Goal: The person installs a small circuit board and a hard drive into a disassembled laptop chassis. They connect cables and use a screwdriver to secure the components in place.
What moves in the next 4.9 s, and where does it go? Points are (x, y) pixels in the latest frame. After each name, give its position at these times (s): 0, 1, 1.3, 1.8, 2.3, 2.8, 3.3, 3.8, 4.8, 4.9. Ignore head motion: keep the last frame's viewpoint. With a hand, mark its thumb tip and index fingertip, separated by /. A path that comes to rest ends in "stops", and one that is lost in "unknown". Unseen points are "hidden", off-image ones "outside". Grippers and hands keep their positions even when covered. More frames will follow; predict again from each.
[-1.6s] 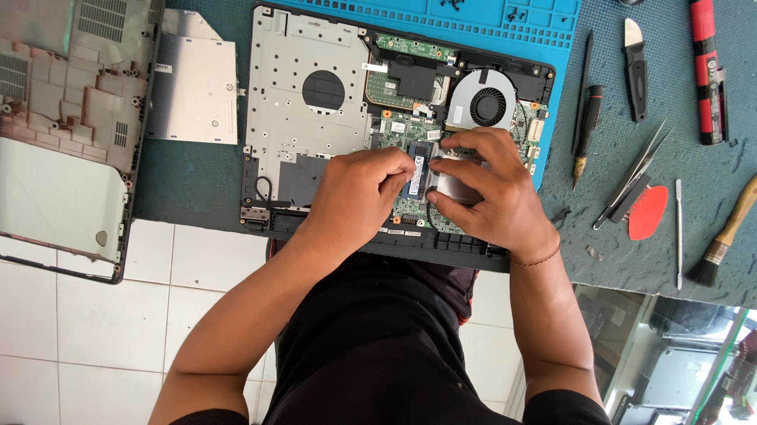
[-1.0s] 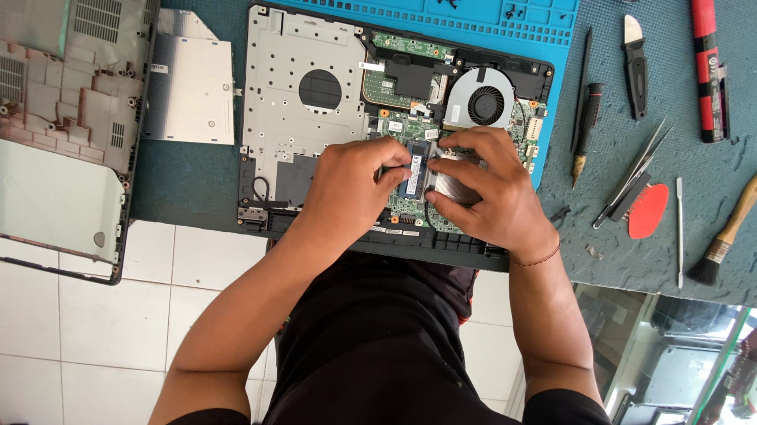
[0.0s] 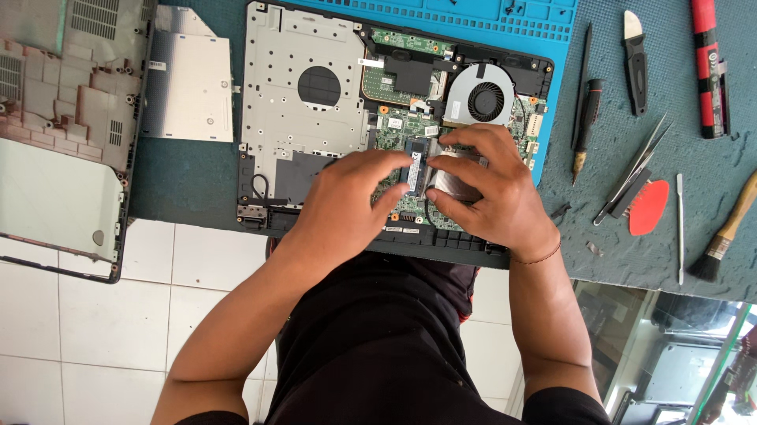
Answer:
left hand: (399, 183)/(412, 160) (399, 212)/(400, 166) (387, 201)/(386, 178) (243, 153)/(243, 155) (264, 150)/(259, 151) (266, 150)/(260, 151) (267, 149)/(261, 150) (264, 152)/(260, 151) (266, 148)/(265, 149) (267, 146)/(266, 149)
right hand: (427, 186)/(431, 165) (427, 189)/(427, 154) (427, 183)/(422, 176) (533, 144)/(531, 138) (506, 146)/(502, 143) (514, 142)/(506, 138) (527, 139)/(524, 136) (561, 139)/(562, 133) (521, 136)/(519, 136) (521, 137)/(519, 137)

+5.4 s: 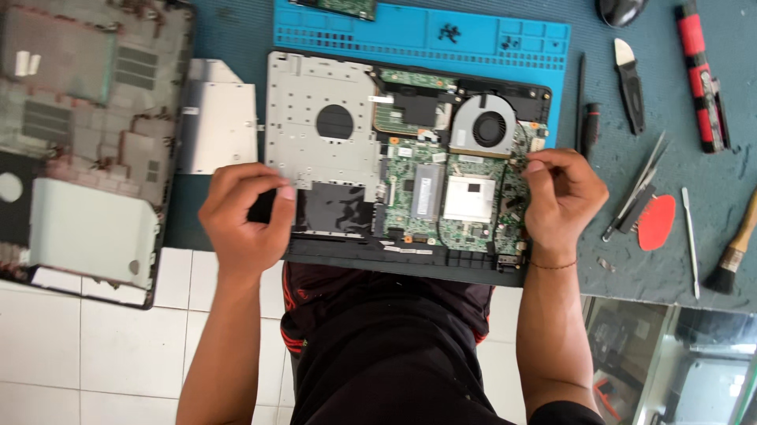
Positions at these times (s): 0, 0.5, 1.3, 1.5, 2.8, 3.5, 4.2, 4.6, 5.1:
left hand: (287, 183)/(287, 186) (277, 188)/(282, 191) (245, 206)/(266, 185) (233, 215)/(264, 185) (255, 195)/(260, 180) (257, 193)/(262, 181) (315, 176)/(314, 180) (418, 137)/(426, 102) (416, 124)/(419, 78)
right hand: (530, 158)/(528, 160) (538, 158)/(536, 158) (548, 161)/(541, 160) (546, 161)/(540, 158) (544, 162)/(539, 161) (543, 163)/(538, 161) (542, 161)/(540, 162) (547, 163)/(544, 164) (542, 167)/(534, 165)

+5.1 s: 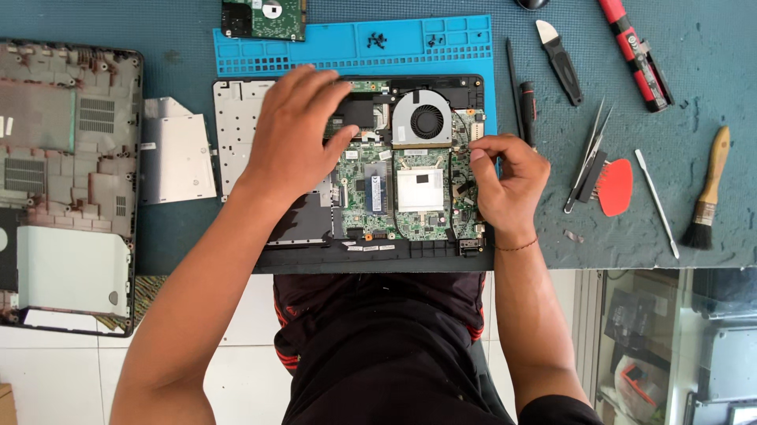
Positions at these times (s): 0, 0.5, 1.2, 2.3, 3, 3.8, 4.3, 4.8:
2.5-inch hard drive with white and blue label: (264, 15) (264, 19) (259, 12) (328, 279) (275, 237) (258, 236) (263, 233) (267, 230)
left hand: (355, 128)/(348, 86) (245, 40)/(236, 8) (236, 37)/outside (314, 261)/(326, 259) (296, 277)/(284, 211) (272, 261)/(256, 219) (249, 220)/(256, 220) (252, 212)/(267, 221)
right hand: (479, 149)/(472, 148) (481, 148)/(474, 147) (479, 147)/(472, 145) (334, 259)/(344, 266) (292, 261)/(287, 207) (286, 262)/(272, 212) (310, 243)/(306, 202) (311, 235)/(305, 213)

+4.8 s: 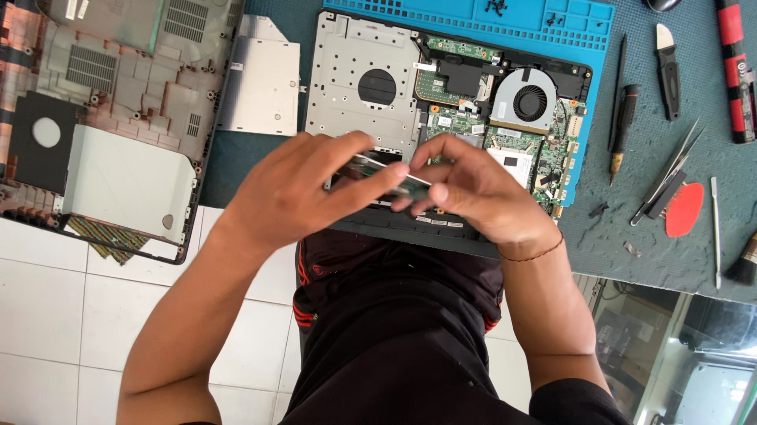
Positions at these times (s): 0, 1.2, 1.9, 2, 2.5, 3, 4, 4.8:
2.5-inch hard drive with white and blue label: (387, 177) (383, 184) (378, 190) (374, 188) (358, 177) (362, 178) (367, 179) (370, 180)
left hand: (359, 156)/(396, 166) (366, 195)/(380, 159) (370, 223)/(387, 157) (367, 219)/(386, 156) (352, 211)/(362, 150) (356, 212)/(364, 155) (364, 211)/(334, 190) (366, 208)/(349, 197)
right hand: (432, 192)/(413, 169) (490, 187)/(458, 176) (386, 226)/(409, 168) (382, 221)/(402, 169) (406, 213)/(427, 151) (481, 192)/(513, 147) (481, 193)/(508, 153) (508, 182)/(532, 150)

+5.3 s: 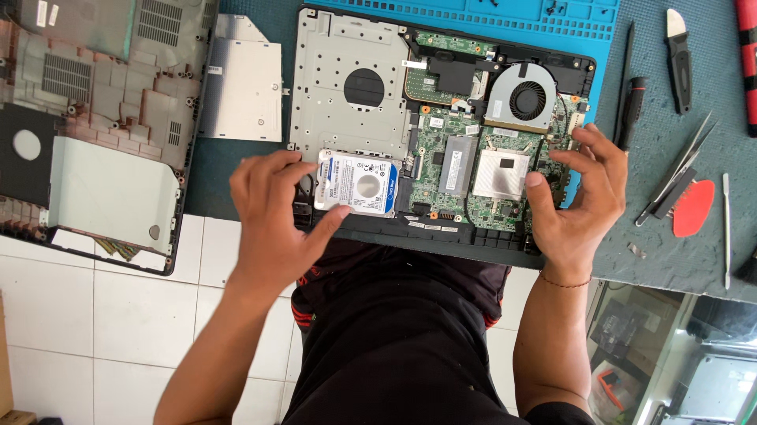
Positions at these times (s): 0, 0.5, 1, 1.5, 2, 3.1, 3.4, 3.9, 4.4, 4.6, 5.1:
left hand: (347, 208)/(314, 169) (351, 203)/(320, 177) (355, 206)/(317, 187) (365, 208)/(311, 212) (371, 204)/(322, 217) (339, 195)/(316, 216) (342, 194)/(314, 218) (347, 201)/(316, 216) (398, 214)/(379, 207) (457, 221)/(446, 198) (466, 206)/(454, 171)
right hand: (535, 171)/(551, 155) (554, 178)/(560, 157) (565, 181)/(565, 160) (561, 180)/(558, 162) (557, 180)/(555, 161) (576, 183)/(571, 162) (573, 181)/(568, 162) (572, 181)/(567, 163) (582, 185)/(571, 165) (604, 190)/(582, 161) (619, 193)/(585, 163)

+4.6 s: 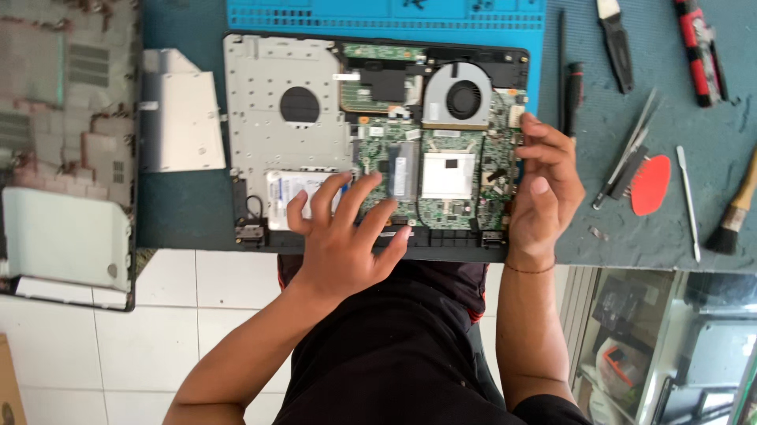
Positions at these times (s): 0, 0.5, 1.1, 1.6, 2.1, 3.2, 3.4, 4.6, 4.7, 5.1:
left hand: (403, 227)/(390, 206) (411, 211)/(394, 179) (268, 203)/(249, 183) (279, 229)/(269, 204) (284, 237)/(273, 207) (284, 242)/(275, 210) stops
right hand: (538, 182)/(519, 154) (553, 184)/(523, 156) (583, 186)/(534, 149) (526, 182)/(516, 154) (523, 183)/(516, 158) (536, 182)/(515, 159) (565, 180)/(524, 157) (495, 209)/(507, 193) (490, 208)/(501, 194) (497, 200)/(500, 199)

